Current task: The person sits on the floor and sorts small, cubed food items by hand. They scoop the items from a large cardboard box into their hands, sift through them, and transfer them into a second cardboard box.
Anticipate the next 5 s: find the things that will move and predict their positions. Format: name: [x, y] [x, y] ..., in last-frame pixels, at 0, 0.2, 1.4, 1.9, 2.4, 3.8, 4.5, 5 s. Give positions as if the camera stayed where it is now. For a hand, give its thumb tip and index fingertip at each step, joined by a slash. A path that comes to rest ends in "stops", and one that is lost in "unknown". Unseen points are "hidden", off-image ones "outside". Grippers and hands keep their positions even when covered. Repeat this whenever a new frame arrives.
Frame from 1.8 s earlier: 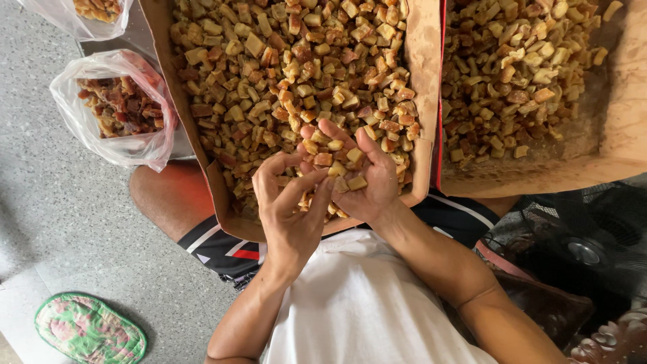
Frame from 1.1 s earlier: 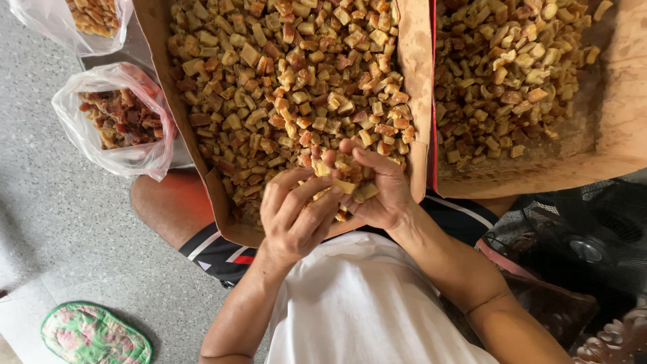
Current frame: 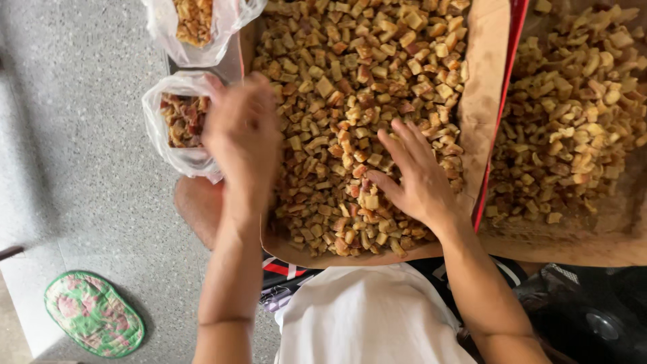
handful of golden food cubes: hidden hidden [361, 193] [370, 194] [356, 197] [360, 200] [381, 189] [385, 194]
left hand: [262, 96]/[261, 97] [327, 155]/[314, 125] [318, 172]/[353, 163] [325, 174]/[356, 163] [325, 173]/[353, 165] [331, 188]/[352, 168] [316, 181]/[347, 160] [353, 217]/[354, 217]
right hand: [369, 176]/[383, 129] [349, 164]/[372, 98] [412, 165]/[387, 157] [421, 172]/[402, 162] [371, 208]/[371, 193] [386, 194]/[374, 191] [425, 207]/[388, 153] [435, 195]/[381, 153]

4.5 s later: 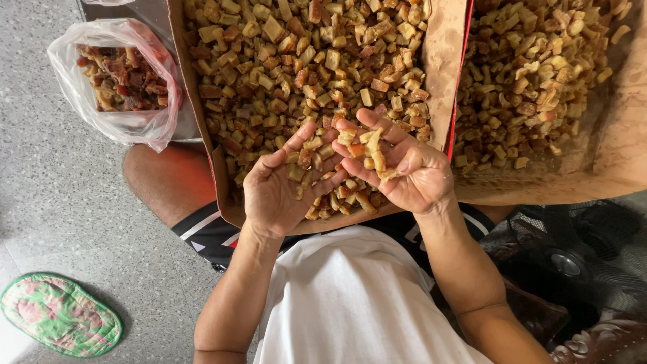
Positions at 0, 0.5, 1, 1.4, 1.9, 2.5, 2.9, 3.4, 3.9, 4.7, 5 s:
handful of golden food cubes: [354, 154] [358, 158] [340, 168] [355, 165] [564, 77] hidden hidden hidden hidden hidden hidden
handful of golden food cubes: hidden hidden hidden hidden hidden hidden [312, 137] [340, 161] [345, 165] [338, 161] [334, 164]
left hand: [282, 150]/[314, 123] [326, 187]/[328, 186] [285, 171]/[306, 165] [339, 174]/[340, 156] [341, 218]/[332, 148] [319, 139]/[315, 120] [288, 118]/[306, 103] [291, 142]/[322, 129] [298, 149]/[324, 136] [266, 143]/[312, 128] [285, 153]/[304, 141]
right hand: [403, 169]/[359, 111] [413, 155]/[351, 112] [367, 138]/[336, 135] [374, 137]/[352, 141] [573, 77]/[599, 49] [347, 180]/[342, 116] [322, 146]/[325, 129] [383, 125]/[347, 132] [387, 129]/[358, 136] [391, 132]/[362, 129] [376, 144]/[352, 141]

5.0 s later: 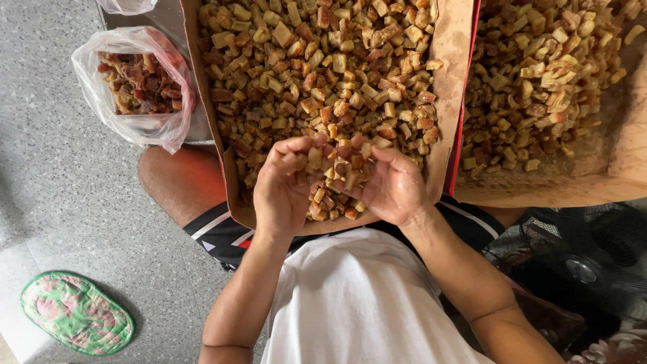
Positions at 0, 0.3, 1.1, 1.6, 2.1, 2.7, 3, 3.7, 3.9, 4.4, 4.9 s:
handful of golden food cubes: [336, 165] [336, 192] hidden hidden hidden hidden hidden hidden hidden hidden hidden
handful of golden food cubes: hidden hidden hidden hidden [332, 131] [349, 149] [349, 152] [358, 157] [359, 159] [347, 169] [339, 166]
left hand: [287, 154]/[306, 142] [345, 198]/[360, 189] [331, 162]/[301, 120] [319, 142]/[307, 116] [329, 133]/[317, 108] [291, 143]/[312, 127] [279, 141]/[316, 131] [291, 149]/[320, 138] [302, 156]/[313, 145] [309, 155]/[314, 136] [269, 145]/[307, 123]
right hand: [377, 145]/[354, 142] [352, 145]/[338, 149] [490, 110]/[516, 82] [334, 167]/[343, 85] [325, 147]/[333, 115] [393, 106]/[366, 101] [401, 108]/[365, 107] [402, 115]/[354, 115] [395, 120]/[352, 118] [376, 132]/[337, 130] [383, 135]/[356, 130]

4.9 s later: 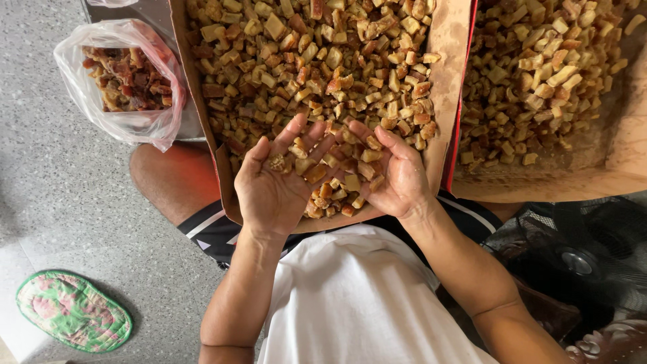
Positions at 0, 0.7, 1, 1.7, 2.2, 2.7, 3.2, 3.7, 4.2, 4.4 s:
handful of golden food cubes: [336, 162] [348, 175] [372, 161] hidden hidden hidden hidden hidden hidden hidden
handful of golden food cubes: hidden hidden hidden hidden hidden [325, 146] [346, 151] [350, 155] stops
left hand: [264, 142]/[302, 118] [303, 189]/[325, 155] [298, 179]/[303, 168] [337, 172]/[328, 132] [325, 112]/[317, 96] [292, 155]/[297, 146] [283, 146]/[306, 136] [279, 148]/[308, 132] [272, 148]/[312, 135] [270, 149]/[311, 136]
right hand: [381, 129]/[352, 124] [367, 138]/[341, 136] [397, 123]/[376, 129] [463, 132]/[487, 97] [321, 152]/[348, 69] [321, 156]/[325, 123] [391, 108]/[347, 110] [398, 107]/[353, 109] stops

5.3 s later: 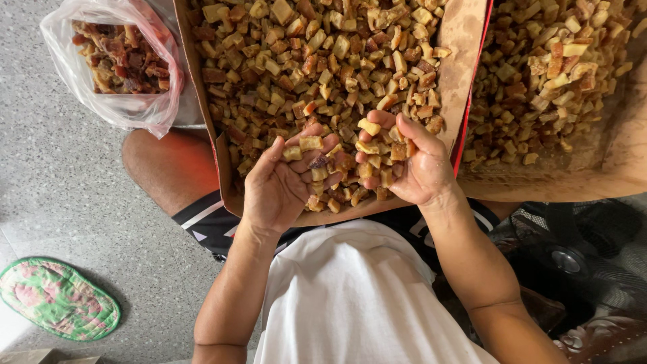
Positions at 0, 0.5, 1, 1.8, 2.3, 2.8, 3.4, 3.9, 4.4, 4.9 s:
handful of golden food cubes: [354, 157] [340, 165] [359, 180] hidden hidden hidden hidden hidden hidden hidden
handful of golden food cubes: hidden hidden hidden hidden hidden hidden hidden hidden [346, 140] [368, 164]
left hand: [276, 138]/[319, 127] [281, 139]/[316, 121] [349, 185]/[364, 176] [352, 174]/[340, 130] [313, 130]/[297, 89] [258, 112]/[254, 96] [252, 102]/[220, 66] [327, 118]/[305, 71] [301, 132]/[314, 136] [301, 139]/[341, 145]
right hand: [406, 116]/[373, 116] [384, 128]/[346, 131] [366, 135]/[344, 142] [554, 74]/[581, 46] unknown

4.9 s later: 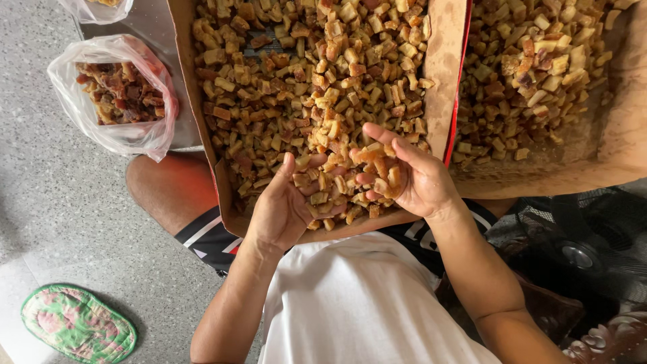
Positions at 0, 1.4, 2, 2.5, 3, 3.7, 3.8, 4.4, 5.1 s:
handful of golden food cubes: [352, 177] [345, 170] [337, 172] [367, 173] [552, 106] hidden hidden hidden hidden
handful of golden food cubes: hidden hidden hidden hidden [317, 152] [295, 150] [303, 164] [312, 175] [337, 176]
left hand: [286, 158]/[325, 160] [277, 155]/[311, 136] [274, 166]/[296, 140] [308, 131]/[311, 105] [297, 145]/[310, 128] [278, 141]/[297, 138] [277, 150]/[301, 148] [296, 172]/[308, 168] [335, 196]/[337, 176]
right hand: [402, 140]/[369, 132] [397, 135]/[360, 131] [394, 137]/[360, 132] [382, 134]/[357, 144] [563, 92]/[562, 76] [321, 176]/[330, 134] [319, 189]/[321, 159] [329, 179]/[326, 163] [364, 156]/[340, 154]

